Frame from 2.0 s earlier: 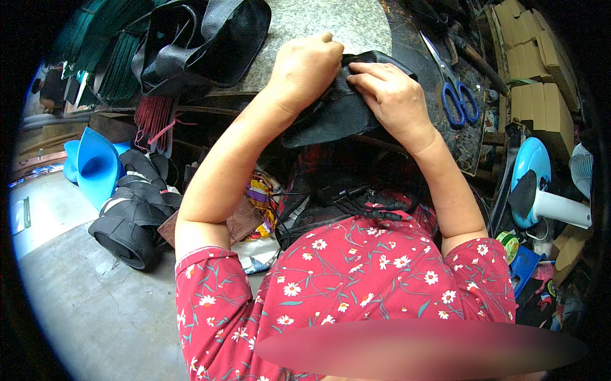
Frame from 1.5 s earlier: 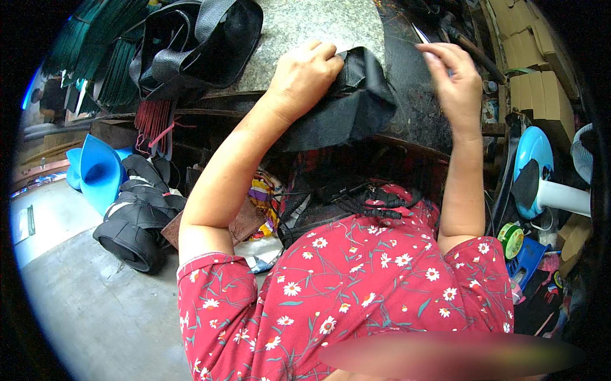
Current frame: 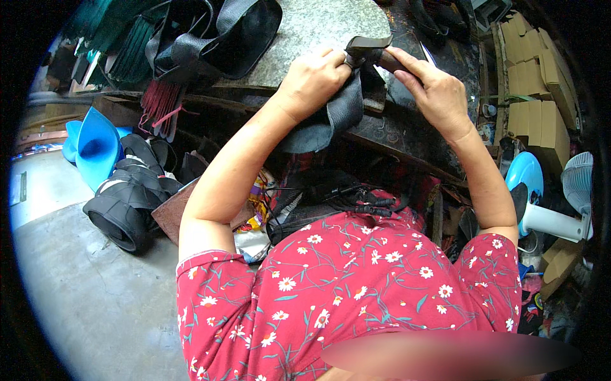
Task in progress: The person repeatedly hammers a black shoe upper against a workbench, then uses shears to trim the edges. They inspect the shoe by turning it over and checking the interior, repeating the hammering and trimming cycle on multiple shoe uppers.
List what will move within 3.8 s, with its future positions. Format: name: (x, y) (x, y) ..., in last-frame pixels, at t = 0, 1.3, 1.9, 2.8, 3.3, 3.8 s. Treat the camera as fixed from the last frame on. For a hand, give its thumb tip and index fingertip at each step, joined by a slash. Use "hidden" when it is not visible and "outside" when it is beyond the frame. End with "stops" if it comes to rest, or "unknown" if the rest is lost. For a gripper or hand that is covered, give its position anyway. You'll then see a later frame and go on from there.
black leather shoe upper: (336, 112) (335, 118) (331, 120) (369, 125) (379, 111) (358, 129)
wooden-handled hammer: (380, 54) (382, 60) (372, 54) (385, 32) stops
left hand: (337, 75)/(343, 70) (331, 76)/(330, 75) (323, 62)/(320, 50) (355, 102)/(357, 103) (354, 86)/(340, 99) (361, 89)/(331, 103)
right hand: (398, 74)/(393, 54) (401, 73)/(394, 51) (398, 67)/(392, 42) (406, 76)/(392, 89) (428, 71)/(414, 76) (404, 99)/(397, 110)

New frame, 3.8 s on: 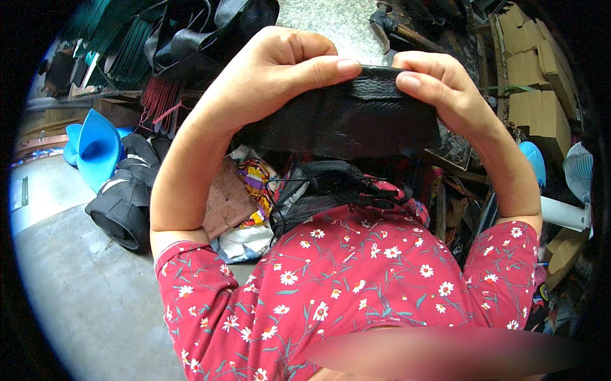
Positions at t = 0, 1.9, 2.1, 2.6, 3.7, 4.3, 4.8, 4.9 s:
black leather shoe upper: (353, 114) (355, 95) (357, 93) (369, 95) (372, 101) (364, 100) (364, 62) (380, 54)
left hand: (354, 74)/(325, 90) (350, 65)/(357, 73) (350, 59)/(362, 65) (356, 66)/(355, 73) (368, 72)/(367, 80) (362, 54)/(364, 64) (287, 3)/outside (290, 23)/(288, 16)
right hand: (398, 82)/(393, 95) (379, 59)/(375, 45) (380, 62)/(378, 47) (381, 50)/(381, 44) (378, 66)/(374, 66) (368, 67)/(376, 71) (407, 30)/(389, 34) (414, 18)/(399, 27)

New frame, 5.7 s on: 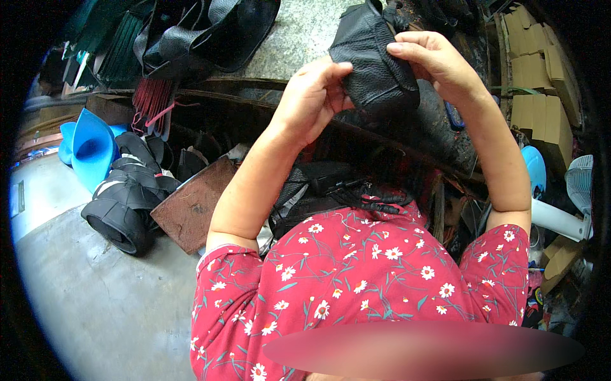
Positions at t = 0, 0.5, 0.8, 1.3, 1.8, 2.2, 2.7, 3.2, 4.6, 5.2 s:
black leather shoe upper: (374, 62) (366, 34) (362, 50) (358, 11) (344, 26) (345, 30) (344, 26) (355, 7) (351, 6) (340, 26)
wooden-handled hammer: (393, 21) (393, 21) (418, 16) (435, 15) (398, 20) (417, 4) (373, 45) (370, 43) (378, 33) (409, 8)
left hand: (339, 59)/(355, 59) (352, 58)/outside (362, 22)/outside (344, 31)/outside (334, 29)/outside (331, 15)/outside (322, 12)/outside outside outside (315, 1)/(309, 2)
right hand: (391, 45)/(386, 59) (394, 66)/(400, 47) (405, 42)/(387, 31) (452, 34)/(453, 27) (419, 42)/(413, 19) (434, 35)/(431, 10) (400, 70)/(391, 44) (397, 64)/(389, 41) (399, 54)/(392, 29) (418, 45)/(416, 16)

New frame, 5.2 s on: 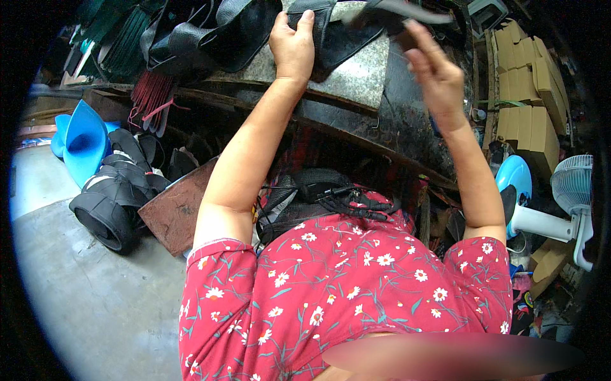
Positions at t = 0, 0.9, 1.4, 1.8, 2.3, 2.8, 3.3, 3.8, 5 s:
black leather shoe upper: (334, 36) (341, 40) (331, 55) (339, 52) (345, 52) (367, 39) (355, 31) (334, 45) (319, 45)
wooden-handled hammer: (399, 21) (407, 25) (391, 43) (396, 35) (414, 26) (370, 59) (343, 57) (391, 26) (384, 55)
left hand: (313, 11)/(307, 13) (306, 42)/(307, 32) (303, 62)/(284, 52) (315, 44)/(293, 35) (305, 50)/(289, 40) (321, 46)/(303, 32) (301, 53)/(289, 39) (298, 56)/(287, 45) (267, 52)/(267, 43)
right hand: (406, 56)/(406, 28) (409, 61)/(408, 33) (412, 66)/(407, 42) (415, 63)/(414, 33) (426, 60)/(424, 32) (386, 82)/(379, 57) (370, 78)/(363, 53) (404, 59)/(402, 32) (397, 78)/(393, 54)

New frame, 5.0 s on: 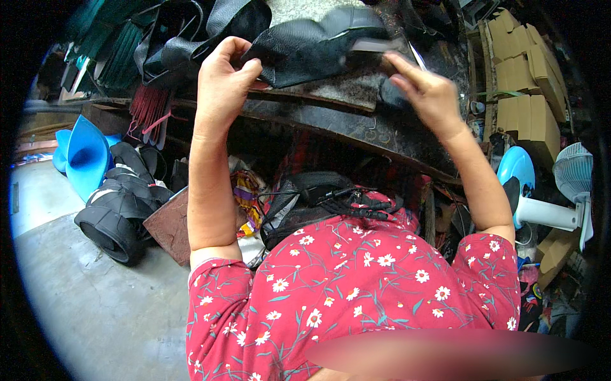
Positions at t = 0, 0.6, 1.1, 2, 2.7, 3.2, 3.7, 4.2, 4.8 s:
black leather shoe upper: (310, 50) (336, 46) (338, 52) (335, 41) (338, 50) (331, 9) outside outside (293, 5)
wooden-handled hammer: (377, 54) (372, 48) (381, 47) (396, 25) (395, 77) stops
black leather shoe upper: (229, 24) (229, 24) (229, 24) (229, 24) (229, 24) (231, 39) (284, 36) (276, 21) (243, 1)
left hand: (259, 60)/(258, 52) (348, 96)/(313, 33) (315, 78)/(303, 45) (334, 36)/(291, 10) (312, 47)/(311, 53) (237, 71)/(201, 55) outside outside (283, 9)/(276, 4)
right hand: (391, 78)/(385, 54) (387, 72)/(383, 51) (406, 70)/(401, 47) (407, 52)/(404, 27) (330, 100)/(316, 65) outside (365, 4)/outside outside (297, 12)/outside

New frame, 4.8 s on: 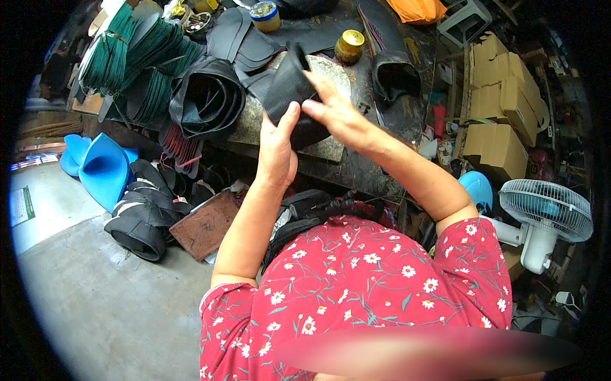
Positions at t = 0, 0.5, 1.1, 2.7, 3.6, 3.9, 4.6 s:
black leather shoe upper: (298, 93) (308, 112) (189, 97) hidden hidden hidden hidden
black leather shoe upper: (265, 90) (276, 96) (173, 108) hidden hidden hidden hidden
black leather shoe upper: (394, 76) (394, 76) (394, 76) (418, 64) (316, 107) (314, 110) (306, 114)
left hand: (292, 102)/(286, 86) (278, 90)/(288, 86) (162, 130)/(158, 108) (200, 59)/(181, 39) (292, 131)/(306, 123) (318, 126)/(313, 113) (315, 131)/(331, 118)
right hand: (300, 104)/(296, 75) (311, 116)/(313, 94) (251, 91)/(241, 95) (414, 66)/(419, 64) (347, 108)/(342, 96) (340, 111)/(341, 105) (349, 112)/(349, 108)

